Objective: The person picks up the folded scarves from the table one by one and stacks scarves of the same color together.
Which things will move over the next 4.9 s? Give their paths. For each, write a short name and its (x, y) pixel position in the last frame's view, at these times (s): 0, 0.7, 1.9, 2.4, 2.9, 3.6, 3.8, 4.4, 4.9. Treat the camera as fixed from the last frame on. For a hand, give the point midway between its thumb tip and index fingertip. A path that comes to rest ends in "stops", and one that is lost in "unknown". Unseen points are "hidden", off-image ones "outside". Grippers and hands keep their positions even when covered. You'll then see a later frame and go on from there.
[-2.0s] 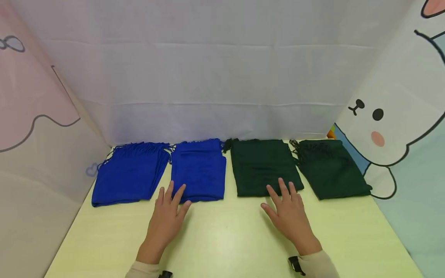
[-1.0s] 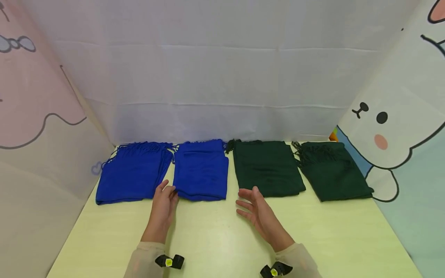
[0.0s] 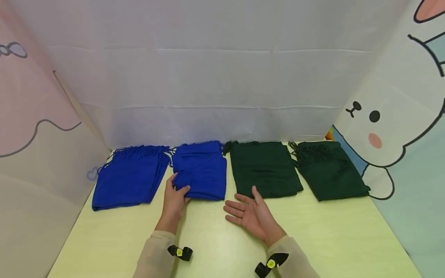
folded blue fringed scarf: (200, 171) (199, 172) (200, 173) (201, 177) (199, 188) (199, 197) stops
left hand: (182, 180) (179, 182) (176, 190) (176, 189) (172, 198) (172, 208) (159, 202) (100, 207) (97, 202)
right hand: (243, 191) (226, 178) (216, 178) (216, 187) (214, 197) (221, 200) (231, 191) (227, 188) (223, 189)

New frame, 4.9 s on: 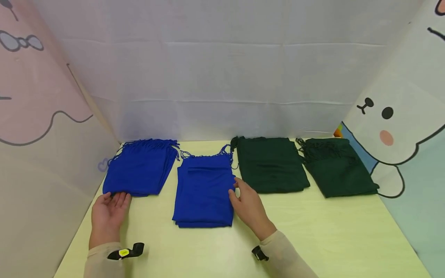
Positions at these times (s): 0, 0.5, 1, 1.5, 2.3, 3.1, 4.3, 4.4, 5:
folded blue fringed scarf: (139, 168) (140, 167) (141, 167) (140, 167) (141, 167) (143, 171) (147, 176) (147, 175) (143, 178)
left hand: (108, 193) (112, 180) (111, 177) (118, 182) (117, 188) (119, 191) (124, 196) (124, 194) (118, 186)
right hand: (229, 184) (217, 186) (193, 182) (180, 178) (175, 177) (170, 178) (170, 181) (170, 180) (168, 174)

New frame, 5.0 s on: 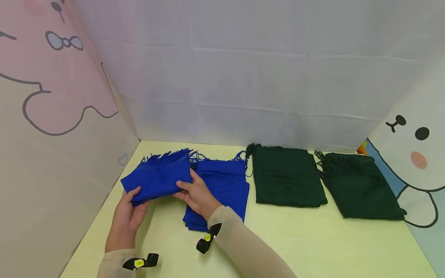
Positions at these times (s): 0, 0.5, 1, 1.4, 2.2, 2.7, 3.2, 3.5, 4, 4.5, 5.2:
folded blue fringed scarf: (159, 177) (161, 175) (168, 174) (173, 172) (198, 158) (212, 148) (228, 137) (229, 131) (225, 144) (220, 172) (219, 190)
left hand: (135, 181) (135, 179) (137, 172) (151, 169) (175, 152) (191, 141) (206, 129) (208, 122) (206, 135) (198, 165) (195, 196)
right hand: (183, 174) (191, 169) (198, 163) (200, 164) (222, 153) (238, 146) (252, 136) (253, 130) (247, 142) (242, 171) (235, 201)

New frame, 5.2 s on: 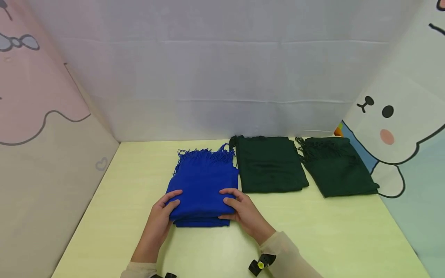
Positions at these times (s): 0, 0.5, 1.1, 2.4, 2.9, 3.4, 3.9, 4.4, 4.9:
left hand: (180, 195) (180, 203) (178, 201) (227, 191) (228, 193) (241, 196) (239, 191) (241, 184) (244, 173)
right hand: (221, 195) (221, 207) (222, 208) (317, 187) (312, 179) (300, 171) (289, 169) (288, 171) (288, 177)

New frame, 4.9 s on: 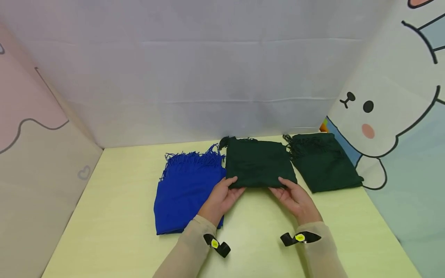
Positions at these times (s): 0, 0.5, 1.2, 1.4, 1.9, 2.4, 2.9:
folded dark green fringed scarf: (259, 164) (263, 168) (270, 186) (271, 189) (271, 192) (271, 195) (271, 197)
left hand: (234, 174) (238, 176) (248, 196) (248, 202) (247, 206) (241, 205) (240, 205)
right hand: (278, 175) (287, 180) (299, 196) (300, 200) (299, 203) (314, 205) (348, 201)

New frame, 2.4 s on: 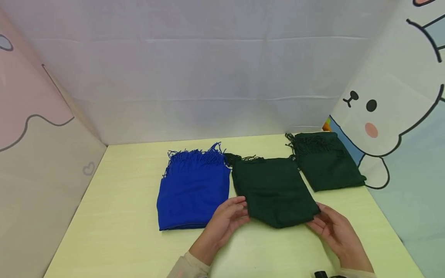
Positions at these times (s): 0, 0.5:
right hand: (316, 203) (350, 199)

